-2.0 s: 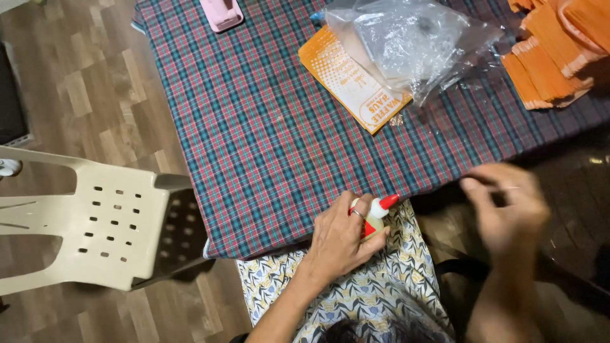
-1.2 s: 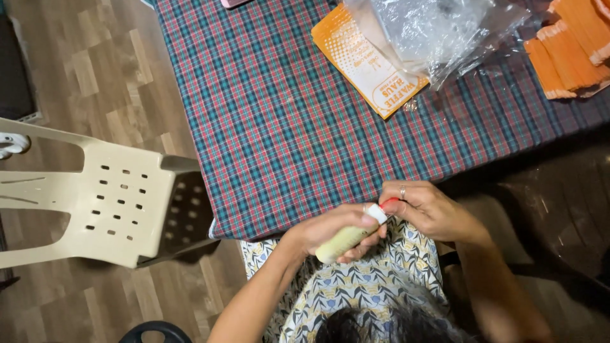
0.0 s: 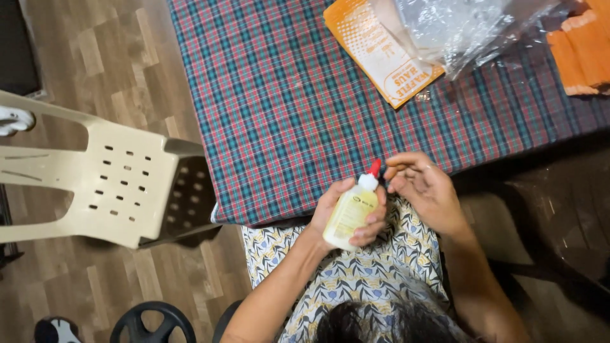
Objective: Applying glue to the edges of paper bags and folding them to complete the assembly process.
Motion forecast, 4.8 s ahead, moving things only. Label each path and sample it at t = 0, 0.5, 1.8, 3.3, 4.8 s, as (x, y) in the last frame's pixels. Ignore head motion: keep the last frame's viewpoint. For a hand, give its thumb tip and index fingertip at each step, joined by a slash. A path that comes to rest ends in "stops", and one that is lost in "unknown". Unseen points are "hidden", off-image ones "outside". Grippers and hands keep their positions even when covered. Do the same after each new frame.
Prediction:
white glue bottle with red nozzle: (352, 212) (423, 159) (432, 56) (451, 108) (463, 135)
stack of orange and white paper bags: (380, 52) (380, 52) (316, 72) (298, 84) (288, 78)
left hand: (349, 181)/(381, 200) (379, 120)/(379, 127) (294, 74)/(262, 69) (284, 119)/(275, 113) (295, 127)/(288, 123)
right hand: (394, 181)/(390, 157) (412, 170)/(438, 145) (428, 72)/(447, 38) (448, 121)/(474, 102) (479, 129)/(474, 125)

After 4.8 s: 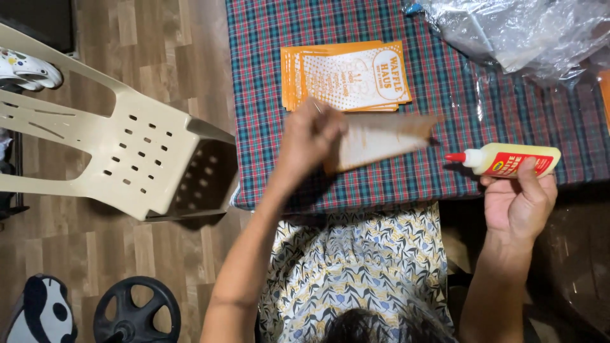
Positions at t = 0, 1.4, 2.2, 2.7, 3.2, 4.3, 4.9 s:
white glue bottle with red nozzle: (510, 161) (509, 166) (514, 157) (558, 163) (525, 178) (597, 181) (471, 119)
stack of orange and white paper bags: (345, 76) (255, 25) (357, 69) (364, 86) (356, 77) stops
Waffle Haus paper bag: hidden hidden hidden (372, 148) (365, 156) (363, 157) (359, 155)
left hand: (341, 125)/(336, 120) outside (381, 100)/(383, 52) (377, 186)/(378, 152) (347, 190)/(367, 178) (386, 189)/(375, 191) (397, 168)/(377, 141)
right hand: (530, 157)/(522, 153) (526, 167)/(517, 158) (527, 164)/(528, 149) (564, 165)/(589, 156) (525, 176)/(566, 181) (580, 196)/(594, 220) (461, 121)/(495, 116)

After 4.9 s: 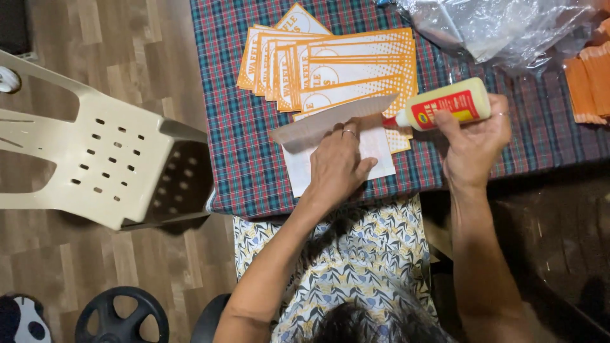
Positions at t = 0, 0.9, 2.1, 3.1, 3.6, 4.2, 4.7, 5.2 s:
white glue bottle with red nozzle: (446, 107) (435, 116) (442, 144) (340, 177) (471, 128) (471, 137) stops
left hand: (376, 159)/(355, 133) (380, 166)/(357, 121) (379, 166)/(358, 121) (348, 118)/(356, 134) (358, 197)/(355, 201) (324, 190)/(324, 185) (353, 166)/(348, 143) (362, 201)/(297, 130)
right hand: (437, 109)/(470, 103) (425, 116)/(454, 108) (435, 148)/(464, 135) (338, 182)/(359, 166) (481, 110)/(498, 113) (390, 178)/(381, 175) (357, 159)/(352, 135) (364, 162)/(392, 107)

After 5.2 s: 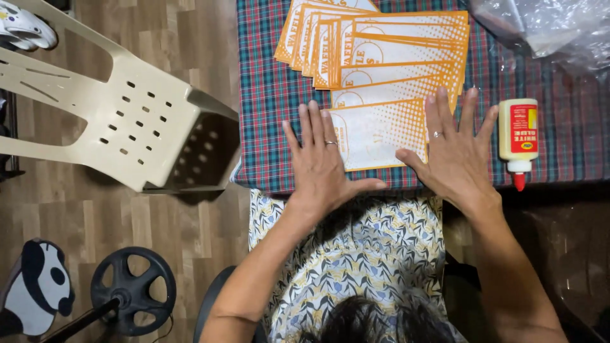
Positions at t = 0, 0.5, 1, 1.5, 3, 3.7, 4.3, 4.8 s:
white glue bottle with red nozzle: (518, 135) (518, 135) (518, 135) (519, 138) (568, 147) (572, 154) (529, 142) (510, 125)
Waffle Haus paper bag: (378, 135) (359, 182) (273, 114) stops
Waffle Haus paper bag: (393, 91) (393, 91) (393, 91) (387, 121) (387, 146) (396, 152) (394, 142) (388, 130)
left hand: (388, 190)/(331, 110) (343, 204)/(376, 166) (270, 119)/(238, 101) (409, 158)/(395, 122) (376, 177)/(377, 176) (376, 135)/(379, 136) (406, 165)/(415, 167) (422, 169)/(419, 129)
right hand: (396, 150)/(434, 96) (416, 144)/(429, 102) (417, 147)/(430, 104) (506, 144)/(535, 128) (555, 153)/(572, 141) (560, 160)/(585, 143) (510, 145)/(540, 139) (491, 129)/(521, 124)

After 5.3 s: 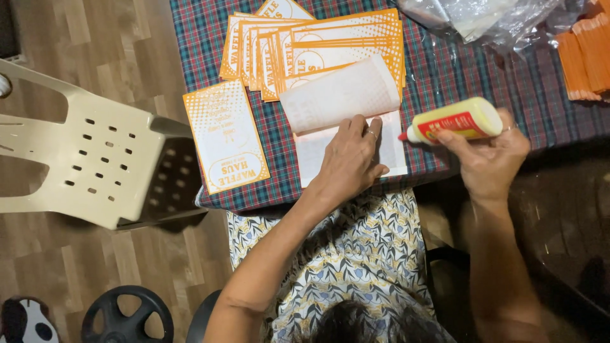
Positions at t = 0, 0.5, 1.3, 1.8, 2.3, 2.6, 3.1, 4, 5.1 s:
white glue bottle with red nozzle: (454, 123) (457, 144) (380, 169) (415, 143) (486, 103) stops
Waffle Haus paper bag: (347, 131) (347, 129) (341, 128) (340, 129) (351, 123) (357, 145) (353, 147) (348, 151) (299, 165)
left hand: (385, 172)/(376, 124) (385, 171)/(377, 124) (370, 120)/(372, 141) (355, 109)/(362, 114) (342, 130)/(319, 61) (349, 158)/(339, 115) (345, 181)/(344, 175) (377, 156)/(370, 125) (261, 187)/(276, 148)
right hand: (439, 129)/(466, 120) (444, 152)/(464, 139) (372, 181)/(394, 166) (405, 153)/(422, 135) (496, 93)/(513, 82) (494, 97)/(513, 84) (399, 179)/(395, 178) (382, 143)/(380, 118) (383, 151)/(394, 107)

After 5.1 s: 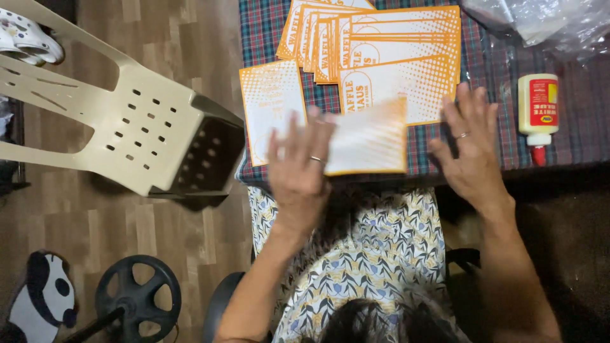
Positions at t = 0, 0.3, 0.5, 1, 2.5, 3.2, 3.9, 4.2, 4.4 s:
white glue bottle with red nozzle: (539, 111) (539, 111) (539, 111) (539, 111) (509, 75) (492, 56) (492, 57) (511, 92) (497, 99)
Waffle Haus paper bag: (355, 139) (284, 113) (279, 112) stops
Waffle Haus paper bag: (400, 90) (400, 90) (399, 94) (396, 101) (392, 91) (389, 91) stops
left hand: (306, 161)/(330, 122) (330, 141)/(286, 104) (384, 140)/(372, 101) (385, 131)/(386, 118) (407, 122)/(388, 128) (410, 113)/(389, 107) (414, 122)/(389, 97) (414, 122)/(399, 78) (409, 112)/(401, 76)
right hand: (431, 140)/(449, 97) (411, 151)/(424, 108) (455, 119)/(456, 96) (473, 128)/(472, 107) (487, 80)/(515, 68) (473, 60)/(494, 53) (474, 63)/(493, 54) (490, 101)/(512, 86) (476, 105)/(497, 93)

